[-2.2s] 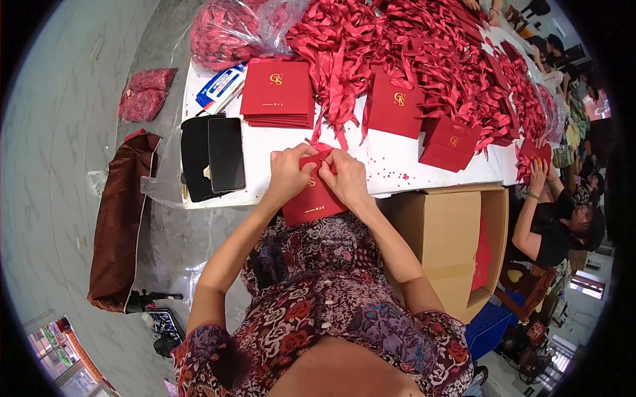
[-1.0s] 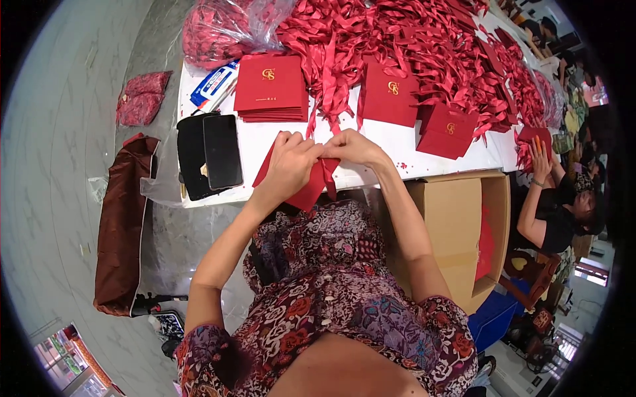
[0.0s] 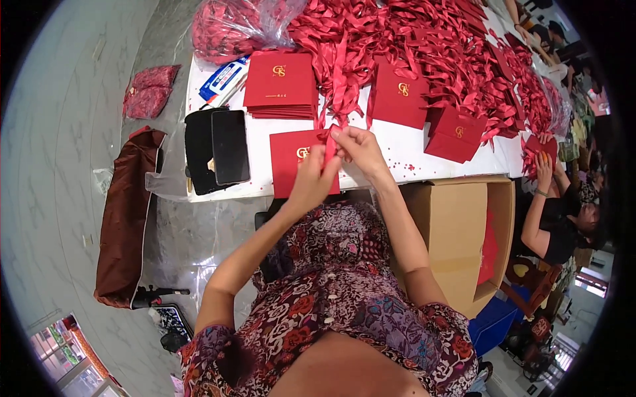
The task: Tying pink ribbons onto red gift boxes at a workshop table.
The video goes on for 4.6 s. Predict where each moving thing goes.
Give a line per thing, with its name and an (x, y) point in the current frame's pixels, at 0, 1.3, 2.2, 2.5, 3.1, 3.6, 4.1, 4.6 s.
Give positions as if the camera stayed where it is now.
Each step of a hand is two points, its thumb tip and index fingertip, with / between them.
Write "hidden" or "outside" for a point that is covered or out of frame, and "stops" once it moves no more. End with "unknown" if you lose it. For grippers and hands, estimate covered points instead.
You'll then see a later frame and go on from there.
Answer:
red paper gift bag with gold logo: (301, 163) (313, 170) (320, 174) (322, 175) (313, 180) stops
pink satin ribbon: (330, 145) (348, 139) (348, 146) (312, 159) (325, 172) (317, 176) stops
left hand: (332, 159)/(327, 153) (298, 150)/(295, 138) (301, 149)/(296, 146) (305, 154)/(300, 147) (301, 156)/(306, 151) (293, 151)/(292, 148) (305, 136)/(297, 133) (311, 140)/(308, 138)
right hand: (335, 131)/(336, 144) (309, 149)/(314, 145) (304, 153)/(312, 146) (313, 144)/(317, 142) (305, 147)/(304, 151) (318, 121)/(320, 124) (316, 132)/(326, 131) (316, 134)/(318, 134)

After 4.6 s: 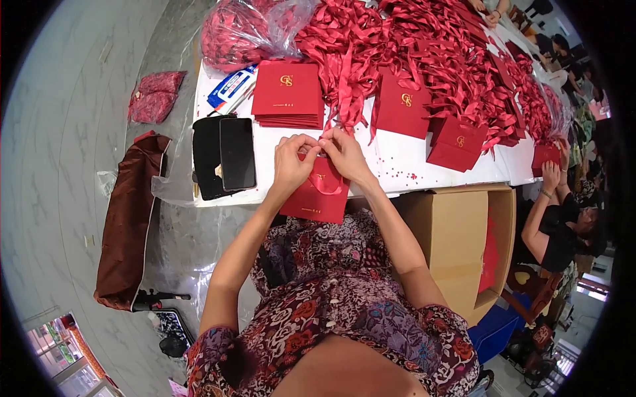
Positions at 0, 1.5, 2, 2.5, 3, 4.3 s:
red paper gift bag with gold logo: (316, 190) (302, 188) (307, 184) (314, 191) (319, 198) (308, 187)
pink satin ribbon: (326, 184) (314, 142) (314, 142) (314, 142) (316, 146) (324, 141)
pink satin ribbon: hidden (354, 135) (370, 156) (333, 164) (384, 191) (338, 187)
left hand: (316, 148)/(313, 146) (302, 215)/(315, 181) (310, 176)/(306, 151) (321, 176)/(316, 158) (322, 175)/(322, 160) (327, 178)/(328, 170)
right hand: (321, 143)/(323, 143) (341, 164)/(345, 160) (361, 180)/(359, 176) (332, 166)/(334, 162) (331, 165)/(335, 163) (327, 167)/(326, 168)

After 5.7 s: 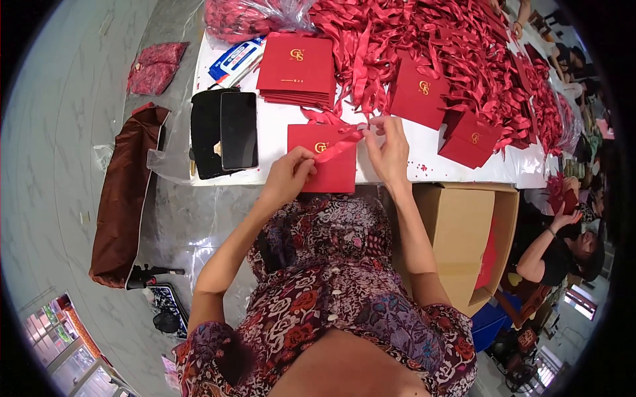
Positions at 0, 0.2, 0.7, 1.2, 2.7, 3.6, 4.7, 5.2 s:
red paper gift bag with gold logo: (322, 159) (322, 159) (323, 164) (328, 166) (332, 173) (324, 180) (327, 177) (333, 175)
pink satin ribbon: (321, 116) (321, 116) (321, 116) (321, 116) (321, 116) (321, 116) hidden (335, 124)
pink satin ribbon: (339, 147) (358, 135) (362, 135) (353, 134) (331, 164) (341, 162) (342, 169) (352, 122)
left hand: (312, 162)/(312, 161) (313, 151)/(311, 148) (305, 141)/(303, 125) (305, 141)/(307, 134) (319, 148)/(317, 140) (313, 151)/(307, 150) (326, 131)/(323, 127) (328, 170)/(323, 145)
right hand: (363, 133)/(369, 129) (321, 158)/(322, 149) (319, 143)/(325, 143) (314, 145)/(323, 147) (327, 135)/(329, 132) (335, 129)/(341, 129) (330, 124)/(330, 123) (361, 96)/(357, 100)

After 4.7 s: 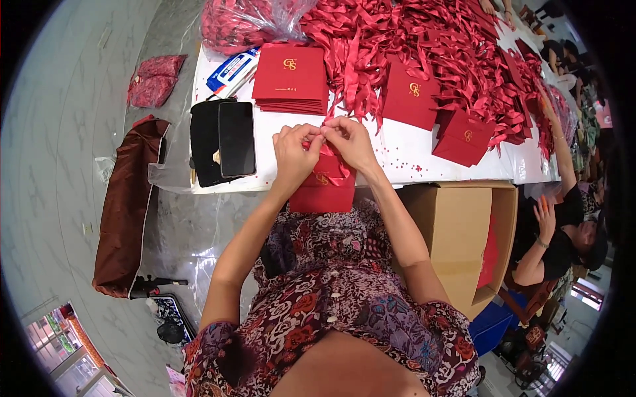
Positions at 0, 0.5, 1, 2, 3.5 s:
red paper gift bag with gold logo: (322, 182) (328, 180) (315, 149) (288, 75) (292, 73)
red paper gift bag with gold logo: (411, 95) (411, 95) (411, 95) (406, 91) (317, 171)
pink satin ribbon: (337, 174) (344, 127) (311, 112) hidden hidden
left hand: (319, 137)/(316, 133) (323, 175)/(317, 151) (311, 144)/(302, 125) (282, 107)/(289, 81) (320, 156)/(320, 131)
right hand: (323, 130)/(323, 130) (352, 101)/(348, 105) (362, 131)/(364, 121) (415, 105)/(423, 92) (337, 152)/(340, 147)

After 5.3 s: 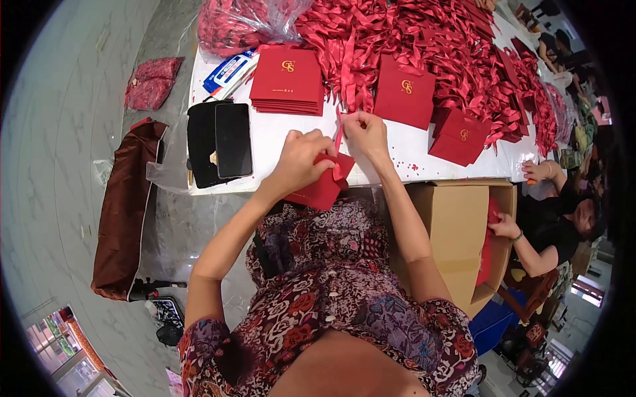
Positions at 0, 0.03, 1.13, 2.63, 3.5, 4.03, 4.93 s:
red paper gift bag with gold logo: (318, 179) (316, 178) (309, 160) (309, 160) (320, 170) (324, 171) (323, 180)
pink satin ribbon: (338, 149) (336, 149) (340, 151) (323, 160) (363, 153) (357, 156) (338, 176)
left hand: (332, 166)/(330, 156) (330, 163)/(326, 154) (301, 165)/(303, 164) (307, 160)/(309, 160) (307, 154)/(304, 135) (303, 146)/(303, 139) (314, 156)/(313, 151)
right hand: (340, 123)/(342, 130) (342, 124)/(344, 129) (355, 137)/(360, 138) (333, 154)/(336, 142) (319, 147)/(325, 145) (312, 151)/(321, 151) (324, 143)/(326, 145)

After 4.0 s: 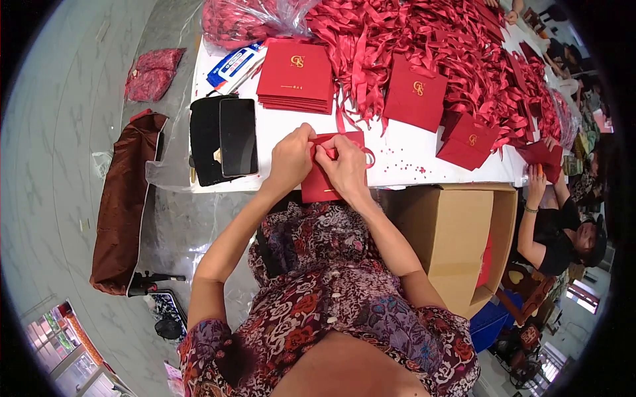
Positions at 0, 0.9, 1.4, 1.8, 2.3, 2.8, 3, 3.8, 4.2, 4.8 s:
red paper gift bag with gold logo: (331, 170) (330, 180) (325, 181) (322, 185) (324, 187) (325, 187) (325, 187) (322, 170) (300, 151) (315, 167)
pink satin ribbon: (366, 156) (346, 177) (331, 168) (329, 168) (332, 170) (334, 171) (333, 177) (348, 136) (331, 102) (321, 118)
pink satin ribbon: hidden hidden hidden hidden hidden hidden hidden hidden (359, 96) (374, 111)
left hand: (310, 143)/(311, 136) (322, 155)/(321, 150) (318, 155)/(315, 150) (320, 140)/(313, 132) (322, 129)/(316, 128) (325, 130)/(323, 130) (326, 132)/(327, 131) (320, 185)/(317, 172) (297, 177)/(298, 148) (324, 167)/(324, 140)
right hand: (320, 149)/(329, 149) (332, 142)/(334, 144) (333, 116)/(337, 122) (328, 126)/(337, 126) (332, 127)/(337, 128) (331, 129)/(332, 130) (330, 132)/(333, 131) (356, 102)/(356, 107) (359, 110)/(354, 107) (384, 131)/(386, 128)

